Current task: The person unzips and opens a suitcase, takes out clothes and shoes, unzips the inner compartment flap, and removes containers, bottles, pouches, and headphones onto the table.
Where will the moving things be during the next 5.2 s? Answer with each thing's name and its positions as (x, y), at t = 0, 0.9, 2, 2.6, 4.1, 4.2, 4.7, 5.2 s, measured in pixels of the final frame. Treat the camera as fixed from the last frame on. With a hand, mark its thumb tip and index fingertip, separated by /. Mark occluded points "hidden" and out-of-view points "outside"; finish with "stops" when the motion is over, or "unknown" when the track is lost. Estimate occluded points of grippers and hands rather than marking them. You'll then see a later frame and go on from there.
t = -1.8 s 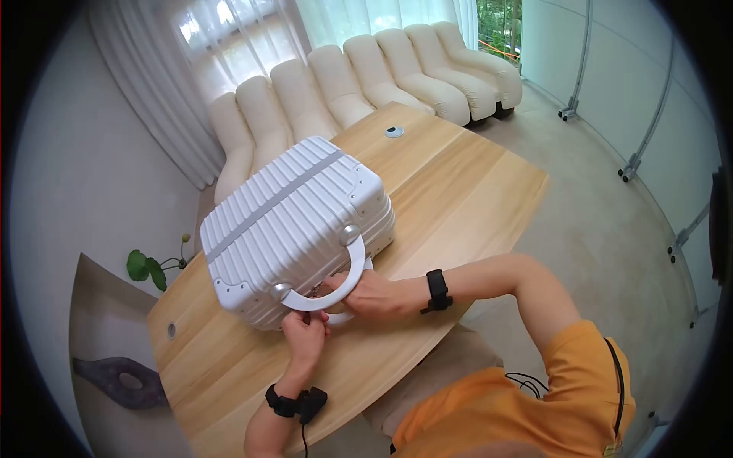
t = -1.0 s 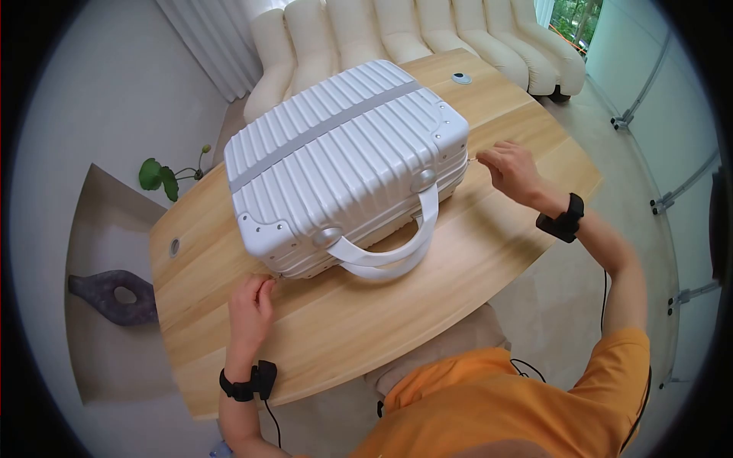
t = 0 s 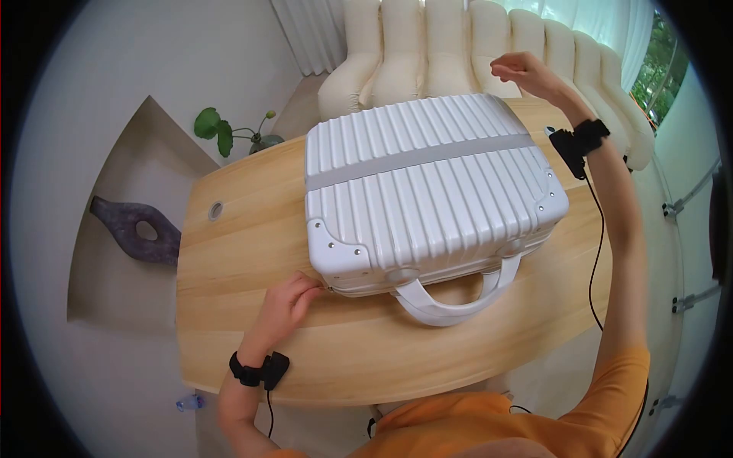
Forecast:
white hard-shell suitcase: (433, 192) (433, 192) (433, 192) (433, 192) (432, 192) (433, 195) (428, 208) (427, 202)
left hand: (315, 291)/(319, 288) (312, 186)/(312, 186) (302, 202)/(297, 203) (302, 206)/(306, 199) (291, 198)/(312, 176) (288, 198)/(311, 176) (247, 109)/(285, 94) (327, 145)/(316, 106)
right hand: (495, 69)/(491, 68) (402, 156)/(387, 119) (389, 153)/(364, 123) (394, 156)/(365, 124) (538, 147)/(524, 161) (542, 157)/(529, 170) (576, 46)/(524, 59) (485, 62)/(473, 63)

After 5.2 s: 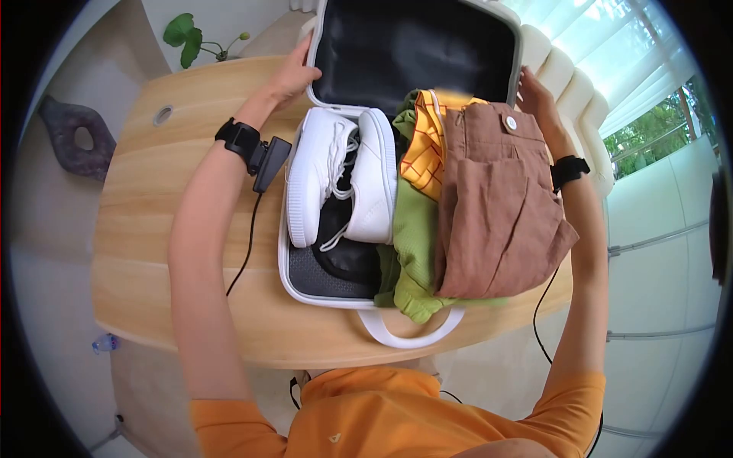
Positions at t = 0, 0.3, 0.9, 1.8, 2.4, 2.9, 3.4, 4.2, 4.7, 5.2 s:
white hard-shell suitcase: (401, 172) (399, 182) (410, 193) stops
brown shorts: (502, 204) (502, 204) (494, 215) (563, 314) stops
yellow checked cloth: (428, 140) (428, 140) (428, 140) (428, 140) (561, 101) (576, 173) (576, 246) stops
green garment: (415, 246) (415, 246) (415, 246) (415, 246) (497, 193) (491, 158) (504, 177) (557, 230) stops
gray shirt: hidden hidden hidden hidden (462, 323) (462, 323) (455, 270) (548, 145) (533, 136) (550, 151)
left hand: (320, 76)/(323, 30) (324, 81)/(333, 58) (335, 87)/(360, 55) (355, 213)/(383, 150) (331, 194)/(346, 120) (353, 206)/(373, 141) (335, 258)/(414, 204) (327, 231)/(406, 191) (325, 222)/(389, 152) (347, 226)/(360, 139)
right hand: (527, 67)/(509, 60) (507, 88)/(493, 95) (486, 301)/(466, 197) (562, 210)/(589, 163) (594, 171)/(605, 153) (557, 204)/(574, 182) (471, 237)/(463, 202) (576, 137)/(583, 128) (531, 137)/(547, 134) (495, 170)/(504, 125)

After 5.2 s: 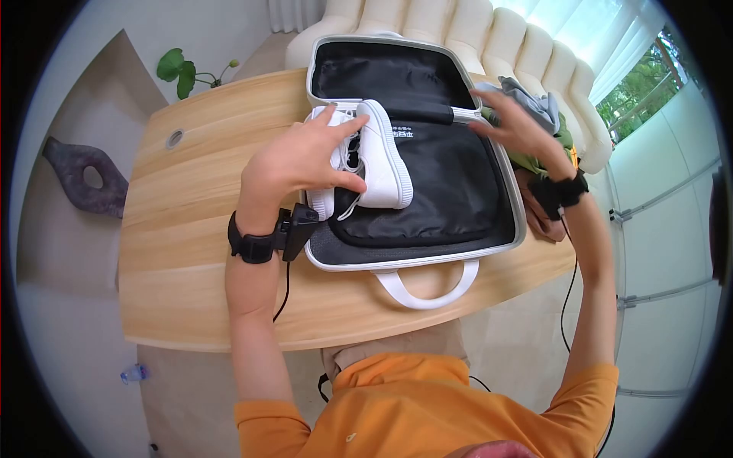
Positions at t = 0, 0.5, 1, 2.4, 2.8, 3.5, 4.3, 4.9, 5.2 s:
white sneaker: (323, 166) (271, 127) (229, 143) (215, 157) stops
white sneaker: (383, 158) (354, 143) (251, 150) (283, 182) stops
left hand: (353, 185)/(353, 116) (261, 124)/(266, 84) (229, 119)/(217, 111) (329, 150)/(312, 149) (322, 130)/(311, 144) (326, 131)/(317, 144) (325, 132)/(316, 144) (308, 102)/(315, 113) (292, 111)/(296, 103)
right hand: (473, 126)/(473, 89) (363, 181)/(345, 130) (265, 166)/(262, 128) (490, 133)/(486, 130) (503, 224)/(500, 226) (505, 222)/(515, 219) (444, 261)/(457, 257) (342, 229)/(337, 210) (347, 242)/(346, 228)

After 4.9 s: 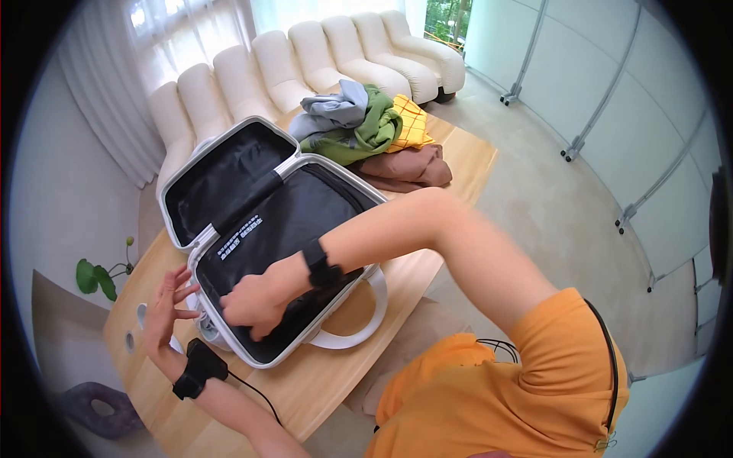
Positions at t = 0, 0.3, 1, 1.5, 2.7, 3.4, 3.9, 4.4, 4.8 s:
white sneaker: (149, 321) (149, 321) (149, 321) (149, 321) (152, 329) (175, 286) stops
white sneaker: (210, 326) (210, 326) (210, 326) (210, 326) (196, 327) (150, 300) (171, 319) stops
brown cardboard tube: hidden hidden hidden hidden hidden hidden hidden (297, 242) (315, 232)
left hand: (167, 269)/(184, 266) (163, 285)/(164, 273) (185, 284)/(192, 288) (184, 291)/(191, 284) (152, 334)/(153, 332) (138, 344)/(130, 332) (171, 287)/(170, 278) (226, 291)/(222, 282) (254, 316)/(242, 276)
right hand: (257, 331)/(246, 320) (265, 338)/(259, 328) (246, 327)/(236, 325) (210, 269)/(203, 274) (211, 347)/(205, 338) (161, 335)/(160, 319) (333, 282)/(275, 260) (213, 74)/(211, 59) (287, 233)/(294, 193)

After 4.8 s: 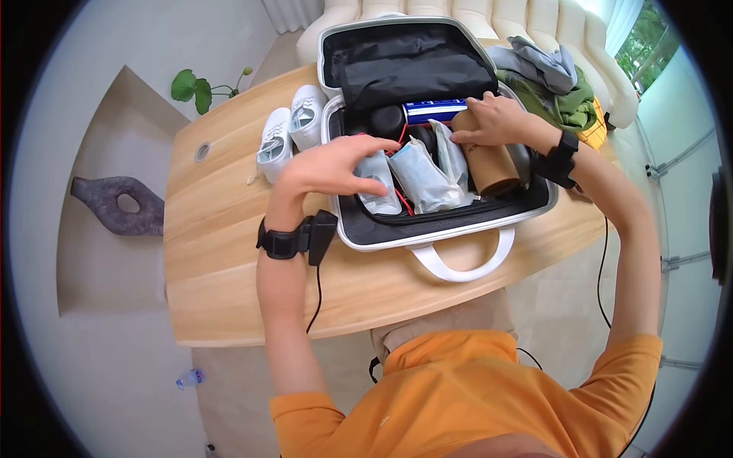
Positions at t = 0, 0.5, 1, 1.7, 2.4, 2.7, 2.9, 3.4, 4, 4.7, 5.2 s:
brown cardboard tube: (487, 155) (372, 103) (209, 141) (226, 140) stops
blue and orange spray can: (435, 111) (435, 111) (434, 112) (440, 100) (172, 144) (190, 167) (212, 158) (214, 170) stops
frosted CK perfume bottle: (521, 163) (521, 163) (521, 163) (521, 163) (521, 163) (467, 157) (468, 158) (466, 128) (344, 121) (297, 141) (293, 146)
pale blue plastic pouch: (421, 177) (421, 177) (421, 177) (421, 177) (421, 177) (421, 177) (421, 177) (421, 177) (421, 177) (421, 177) (439, 179)
left hand: (387, 192)/(395, 147) (404, 138)/(356, 64) (229, 137)/(183, 138) (282, 107)/(271, 79) (200, 145)/(175, 130) (212, 169)/(194, 159) (229, 162)/(207, 149) (204, 129)/(187, 104) (376, 136)/(351, 65) (305, 137)/(286, 119) (283, 155)/(257, 94)
right hand: (455, 138)/(478, 109) (370, 118)/(370, 28) (463, 123)/(454, 105) (480, 112)/(468, 77) (477, 137)/(474, 105) (485, 189)/(482, 130) (486, 184)/(479, 127) (504, 141)/(479, 110) (407, 105)/(373, 75) (427, 179)/(423, 124) (429, 190)/(416, 149)

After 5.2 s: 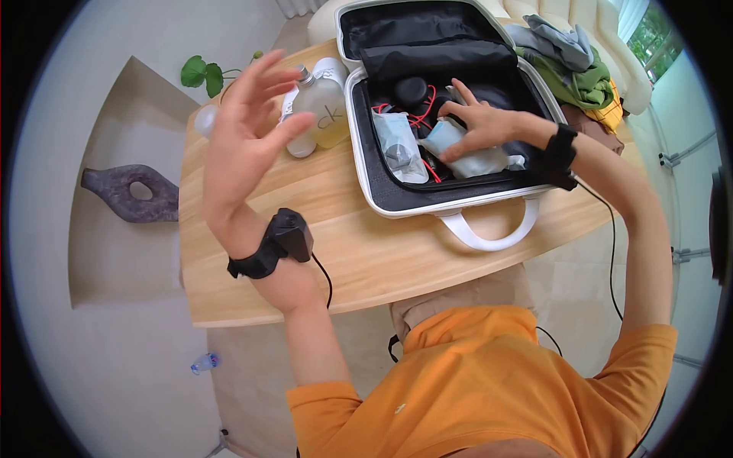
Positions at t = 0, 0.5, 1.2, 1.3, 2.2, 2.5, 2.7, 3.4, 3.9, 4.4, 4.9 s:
pale blue plastic pouch: (464, 149) (477, 107) (303, 176) (300, 189) (320, 170) (327, 164) (327, 164) (327, 164) (327, 164) (327, 164) hidden
pale blue pouch with dark round label: (399, 147) (399, 147) (399, 147) (399, 147) (416, 159) (319, 98) (262, 149) (268, 184) (268, 184) (268, 184) hidden
pale blue pouch with dark round label: (475, 124) (475, 124) hidden hidden (489, 97) (437, 121) (327, 156) (357, 226) stops
black headphones with red cable: (420, 112) (420, 112) (420, 112) (420, 112) (420, 112) (420, 112) (420, 112) (422, 133) (440, 131) (378, 104) (221, 185)
left hand: (313, 114)/(285, 55) (413, 124)/(396, 78) (208, 116)/(193, 82) (217, 111)/(204, 87) (389, 174)/(421, 135) (335, 139)/(324, 83) (269, 148)/(246, 120) (299, 127)/(276, 96) (279, 142)/(256, 99) (105, 226)/(74, 223) (91, 300)/(73, 278)
right hand: (455, 159)/(440, 119) (460, 106)/(448, 70) (274, 163)/(301, 134) (287, 159)/(311, 112) (506, 117)/(506, 85) (418, 114)/(416, 90) (336, 143)/(345, 118) (414, 184)/(403, 128) (471, 166)/(433, 152) (529, 73)/(488, 32) (279, 210)/(243, 190)

